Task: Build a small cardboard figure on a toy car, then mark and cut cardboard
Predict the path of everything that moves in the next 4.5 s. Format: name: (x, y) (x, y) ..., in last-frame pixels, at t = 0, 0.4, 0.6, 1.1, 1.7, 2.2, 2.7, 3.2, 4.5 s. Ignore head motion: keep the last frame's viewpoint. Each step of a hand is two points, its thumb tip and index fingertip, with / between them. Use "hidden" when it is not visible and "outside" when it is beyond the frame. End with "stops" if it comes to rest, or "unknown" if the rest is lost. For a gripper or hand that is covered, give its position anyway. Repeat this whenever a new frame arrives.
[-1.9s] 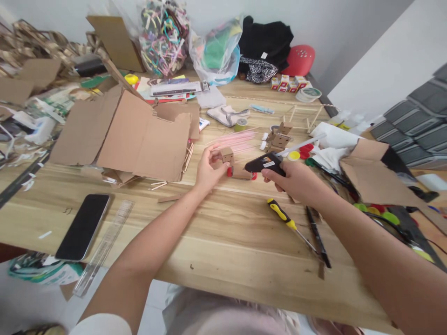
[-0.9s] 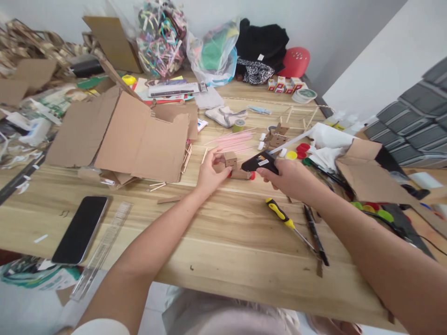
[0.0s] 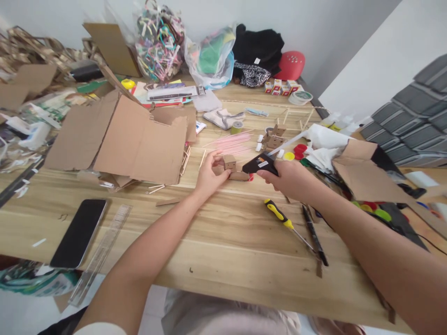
black hot glue gun: (263, 166) (263, 166) (263, 165) (258, 165) (255, 164) (261, 163) (265, 166) (264, 168) (269, 242)
small cardboard cube head: (228, 163) (229, 163) (229, 163) (227, 161) (228, 162) (228, 162) (228, 161) (228, 161) (237, 172)
left hand: (230, 171)/(222, 152) (229, 171)/(222, 153) (230, 171)/(222, 152) (228, 170)/(221, 152) (229, 170)/(221, 152) (229, 170)/(221, 152) (229, 170)/(221, 152) (229, 170)/(221, 151) (237, 174)/(232, 155)
right hand: (253, 171)/(266, 179) (254, 169)/(264, 180) (256, 170)/(264, 180) (251, 170)/(258, 180) (249, 169)/(255, 178) (253, 167)/(262, 178) (256, 170)/(266, 181) (257, 174)/(266, 183) (263, 245)/(286, 264)

